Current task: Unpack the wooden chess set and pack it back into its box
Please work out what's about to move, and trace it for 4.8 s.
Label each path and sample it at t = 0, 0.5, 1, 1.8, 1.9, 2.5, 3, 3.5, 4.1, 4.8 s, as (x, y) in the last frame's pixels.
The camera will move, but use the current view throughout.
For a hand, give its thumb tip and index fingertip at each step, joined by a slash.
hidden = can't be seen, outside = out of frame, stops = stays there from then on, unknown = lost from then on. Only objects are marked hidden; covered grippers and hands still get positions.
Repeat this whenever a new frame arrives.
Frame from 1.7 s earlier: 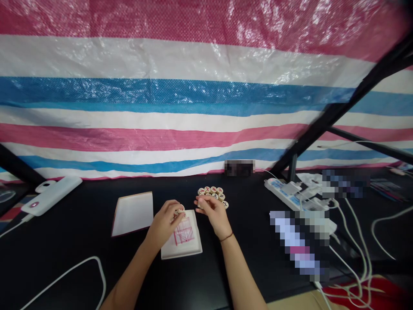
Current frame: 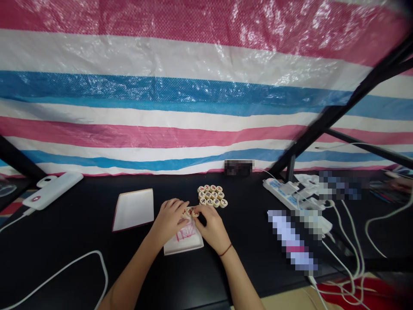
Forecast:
round wooden chess piece, red character: (201, 189) (201, 189) (199, 187) (179, 205) (175, 210) (186, 203) (170, 225) (168, 222) (168, 222) hidden
round wooden chess piece, red character: (206, 188) (206, 188) (206, 188) (206, 188) (206, 188) (206, 188) (206, 188) (206, 188) (206, 186) (175, 209)
left hand: (186, 217)/(190, 205) (181, 216)/(186, 206) (178, 218)/(186, 204) (174, 212)/(178, 200) (173, 215)/(177, 206) (171, 229)/(171, 230) (162, 223)/(163, 227) (162, 223)/(159, 232) (165, 218)/(164, 226) (172, 219)/(174, 208)
right hand: (197, 217)/(192, 214) (192, 216)/(187, 213) (196, 190)/(197, 185) (175, 209)/(176, 202) (172, 213)/(174, 205) (184, 206)/(185, 199) (176, 230)/(166, 227) (175, 228)/(170, 228) (202, 188)/(203, 184) (171, 214)/(171, 208)

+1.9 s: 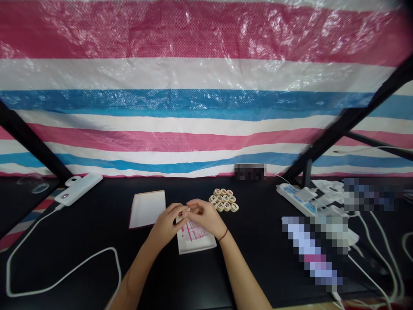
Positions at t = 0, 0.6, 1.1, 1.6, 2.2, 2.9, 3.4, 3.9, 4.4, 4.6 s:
round wooden chess piece, red character: (187, 211) (197, 205) (182, 226) (180, 223) (180, 223) hidden hidden hidden hidden hidden
round wooden chess piece, red character: (217, 192) (217, 192) (217, 192) (217, 192) (217, 189) (186, 210) (200, 203) (200, 207) stops
left hand: (184, 216)/(189, 208) (183, 229)/(183, 231) (175, 224)/(175, 227) (174, 223)/(172, 232) (177, 219)/(176, 226) (184, 220)/(186, 210) (181, 221)/(183, 219) (188, 228)/(189, 230) (183, 232)/(191, 230) (184, 230)/(190, 231)
right hand: (185, 214)/(186, 206) (195, 207)/(196, 201) (188, 231)/(179, 227) (186, 229)/(182, 228) (213, 192)/(213, 188) (183, 214)/(183, 209) (200, 202)/(200, 201) (198, 207)/(198, 205) stops

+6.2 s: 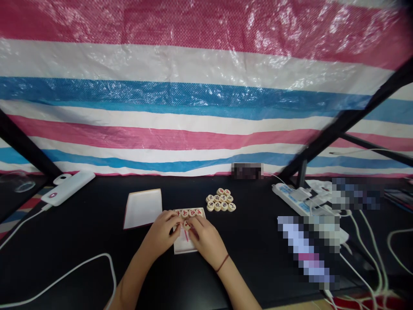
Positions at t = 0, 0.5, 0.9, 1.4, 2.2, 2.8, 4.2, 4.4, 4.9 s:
round wooden chess piece, red character: (220, 191) (220, 191) (220, 191) (219, 190) (204, 200) (203, 222) (196, 220) stops
round wooden chess piece, red character: (227, 193) (227, 193) (227, 193) (227, 193) (227, 193) (227, 193) (226, 190) (225, 191) (197, 206)
left hand: (180, 224)/(185, 225) (181, 225)/(184, 225) (182, 222)/(186, 218) (180, 220)/(184, 218) (189, 218)/(192, 218) (193, 226)/(196, 210) (192, 227)/(196, 214) (192, 227)/(195, 214) (194, 219)/(195, 206)
right hand: (193, 230)/(185, 226) (190, 229)/(186, 225) (218, 189)/(218, 185) (218, 190)/(217, 185) (205, 200)/(203, 197) (204, 224)/(200, 217) (222, 187)/(224, 186) (224, 192)/(224, 191) (197, 207)/(196, 204)

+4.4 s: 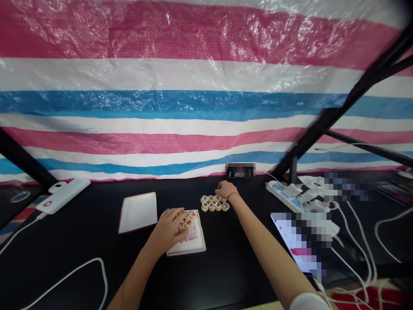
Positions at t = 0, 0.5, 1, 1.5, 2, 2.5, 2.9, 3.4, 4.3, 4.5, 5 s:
round wooden chess piece, red character: (219, 191) (190, 207) (194, 206) (204, 205) (207, 203) (208, 204) (207, 220) (197, 224) (194, 215) stops
round wooden chess piece, black character: (204, 200) (204, 200) (204, 200) (204, 200) (204, 200) (204, 200) (204, 200) (204, 200) (202, 198) (195, 194) (178, 213)
left hand: (186, 227)/(189, 215) (187, 220)/(189, 207) (182, 216)/(184, 208) (187, 218)/(186, 214) (196, 224)/(196, 225) (196, 226)/(198, 225) (194, 225)/(196, 210) (188, 231)/(189, 210) (180, 216)/(182, 204) (175, 215)/(177, 202) (176, 220)/(179, 211)
right hand: (218, 192)/(218, 191) (190, 208)/(189, 205) (192, 208)/(193, 205) (203, 205)/(203, 203) (207, 203)/(206, 202) (209, 203)/(207, 203) (206, 222)/(204, 216) (198, 229)/(193, 225) (201, 199)/(202, 197) (192, 197)/(192, 194) (178, 214)/(179, 208)

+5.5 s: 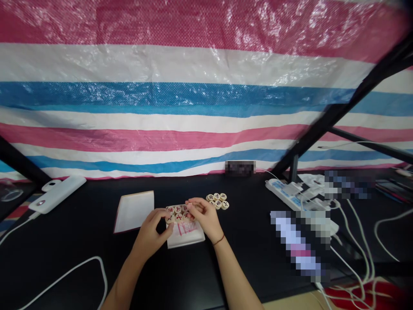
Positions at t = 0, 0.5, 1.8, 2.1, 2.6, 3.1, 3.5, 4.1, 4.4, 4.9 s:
round wooden chess piece, black character: (188, 205) (189, 205) (190, 205) (190, 205) (188, 217) (174, 231) (171, 227) (171, 227) (171, 227) hidden
left hand: (169, 223)/(170, 220) (165, 230)/(166, 229) (167, 232)/(171, 226) (168, 232)/(171, 227) (171, 234)/(174, 236) (159, 224)/(163, 222) (165, 230)/(167, 230) (177, 237)/(181, 234) (177, 239)/(181, 237) (174, 233)/(180, 228)
right hand: (188, 205)/(189, 203) (188, 205)/(189, 203) (189, 205)/(189, 204) (189, 205)/(190, 204) (187, 217)/(187, 213) (174, 237)/(170, 230) (174, 233)/(173, 229) (207, 197)/(206, 195) (207, 198)/(206, 194) (205, 195)/(205, 192)

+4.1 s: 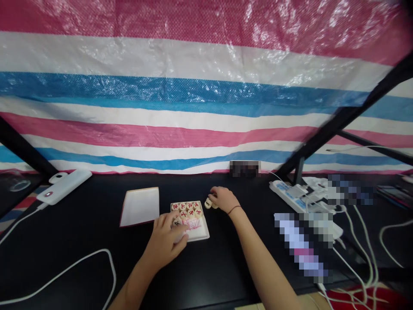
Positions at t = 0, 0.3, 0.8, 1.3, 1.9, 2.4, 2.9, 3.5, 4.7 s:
round wooden chess piece, black character: (213, 195) (213, 195) (214, 191) (185, 211) (199, 206) (188, 226) (186, 225) (185, 223) (182, 224)
left hand: (182, 233)/(187, 230) (183, 235)/(187, 233) (180, 229)/(186, 225) (181, 218)/(182, 212) (187, 228)/(188, 231) (175, 221)/(179, 218) (176, 229)/(182, 222) (173, 226)/(177, 222) (172, 222)/(177, 216)
right hand: (212, 195)/(211, 193) (212, 197)/(211, 192) (210, 193)/(210, 190) (188, 213)/(187, 208) (198, 207)/(197, 204) (191, 230)/(184, 227) (190, 230)/(187, 225) (189, 229)/(185, 223) (186, 229)/(184, 224)

